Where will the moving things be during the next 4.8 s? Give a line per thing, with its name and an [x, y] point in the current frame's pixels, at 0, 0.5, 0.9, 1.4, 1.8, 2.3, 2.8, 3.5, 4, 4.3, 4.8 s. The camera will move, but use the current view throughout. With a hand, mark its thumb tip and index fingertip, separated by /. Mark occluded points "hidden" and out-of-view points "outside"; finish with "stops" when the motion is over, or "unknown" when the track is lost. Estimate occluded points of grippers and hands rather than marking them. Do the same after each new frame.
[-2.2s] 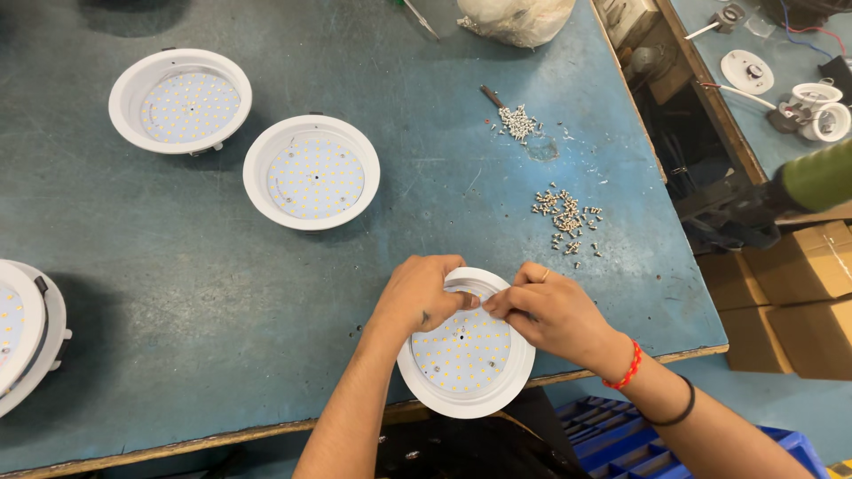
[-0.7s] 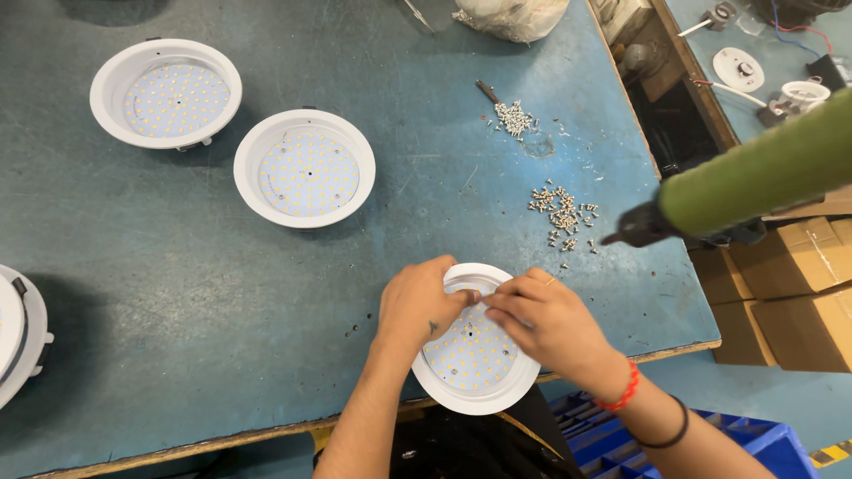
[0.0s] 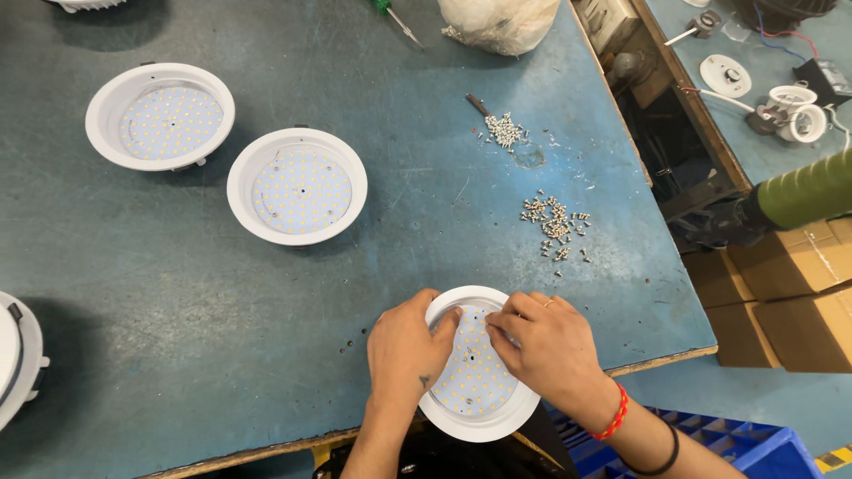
right hand: [489, 329]/[492, 323] [483, 329]/[484, 319] [485, 322]/[482, 317] [485, 319]/[481, 311] [482, 317]/[479, 309] [489, 317]/[486, 306] [482, 328]/[478, 319] stops

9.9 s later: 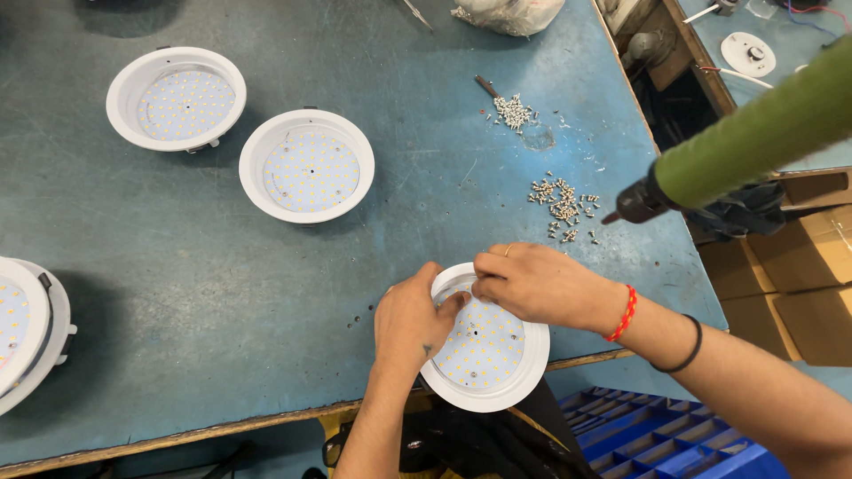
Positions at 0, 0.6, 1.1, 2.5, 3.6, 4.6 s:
white round LED downlight: [479, 338] [478, 338] [476, 318] stops
left hand: [463, 296]/[441, 289] [463, 296]/[442, 288] [458, 277]/[434, 272] [455, 278]/[433, 271] stops
right hand: [490, 302]/[483, 294] [484, 307]/[486, 296] [477, 278]/[478, 272] [473, 287]/[474, 276] [481, 282]/[469, 275] [474, 289]/[466, 277]

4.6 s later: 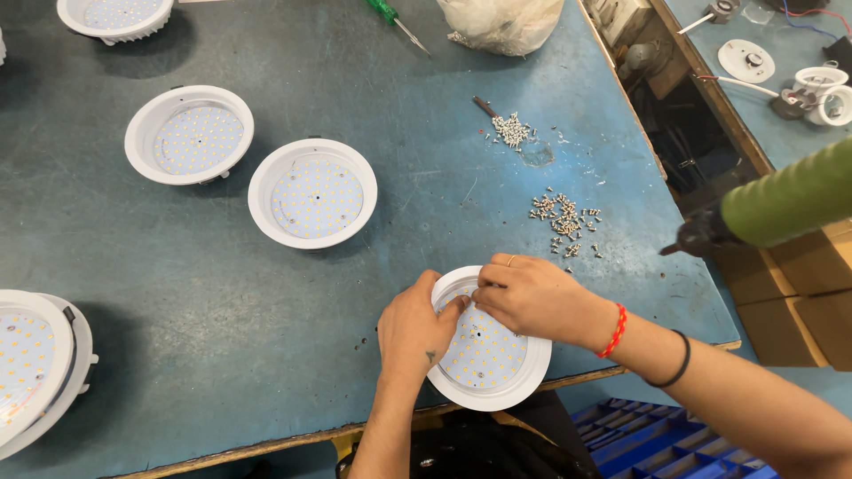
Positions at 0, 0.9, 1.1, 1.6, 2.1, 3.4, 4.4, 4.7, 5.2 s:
green electric screwdriver: [788, 200] [788, 200] [788, 200] [788, 200] [788, 200] [788, 200] [655, 264] [643, 265] [629, 272]
left hand: [462, 299]/[439, 296] [428, 292]/[429, 293] [427, 290]/[429, 294] [428, 290]/[430, 296] [431, 287]/[431, 294] [436, 289]/[433, 293] stops
right hand: [485, 310]/[477, 298] [451, 338]/[449, 326] [447, 341]/[445, 330] [454, 337]/[451, 328] [460, 318]/[454, 323] [682, 140]/[724, 108] [524, 286]/[557, 259] [519, 288]/[551, 261] [507, 292]/[541, 263]

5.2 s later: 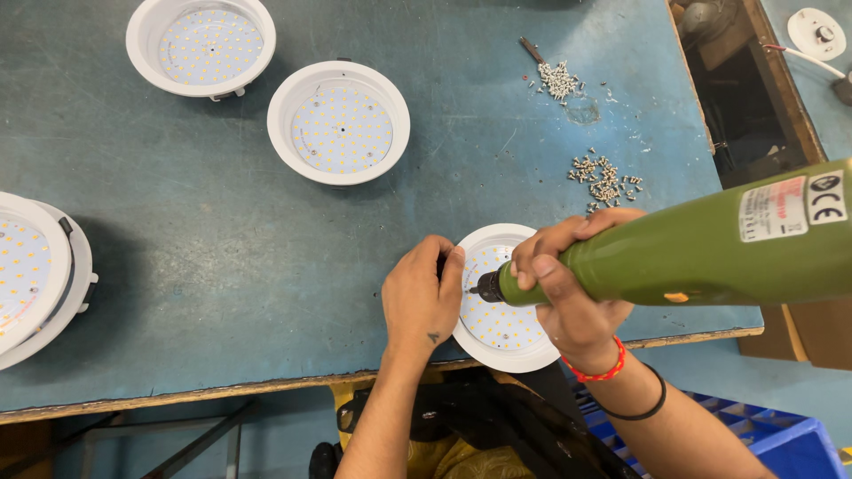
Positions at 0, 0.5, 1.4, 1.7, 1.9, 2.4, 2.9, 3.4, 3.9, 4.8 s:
white round LED downlight: [510, 298] [509, 298] [495, 311] [513, 307] [521, 305] stops
green electric screwdriver: [686, 247] [677, 249] outside stops
left hand: [458, 249]/[450, 260] [457, 249]/[449, 260] [442, 324]/[427, 311] [444, 276]/[437, 269] [458, 266]/[452, 265] [477, 285]/[459, 267] [472, 284]/[461, 273] stops
right hand: [543, 257]/[588, 230] [517, 264]/[563, 234] [766, 245]/[736, 195] [592, 248]/[587, 235] [584, 247]/[582, 238] [568, 252]/[568, 239] [492, 289]/[485, 277] [495, 287]/[488, 278] [499, 288]/[486, 279] [506, 290]/[489, 277]

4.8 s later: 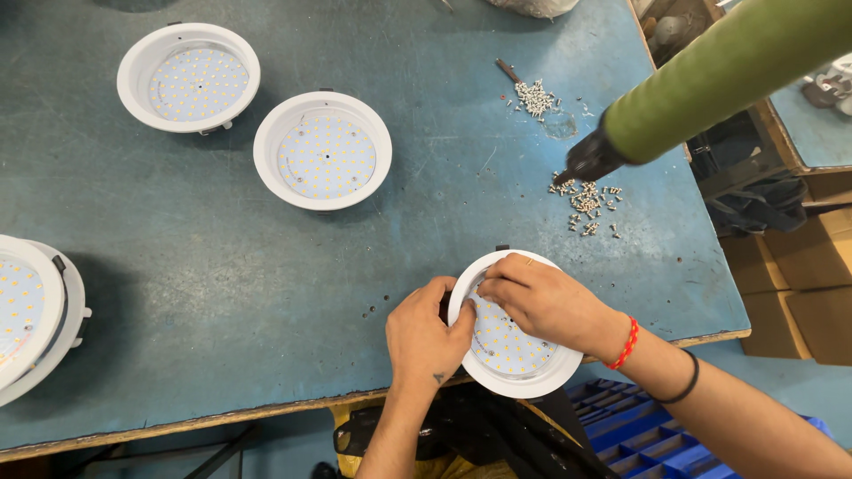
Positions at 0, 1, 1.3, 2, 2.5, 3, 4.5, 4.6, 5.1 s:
green electric screwdriver: [726, 69] [726, 69] [726, 69] [726, 69] [726, 69] hidden [715, 261] [699, 260] [703, 259]
right hand: [501, 305]/[483, 294] [500, 305]/[486, 292] [495, 307]/[486, 295] [497, 306]/[482, 293] [499, 304]/[484, 290] [499, 299]/[483, 289] [565, 270]/[592, 250] [558, 269]/[587, 251] [559, 267]/[588, 247]

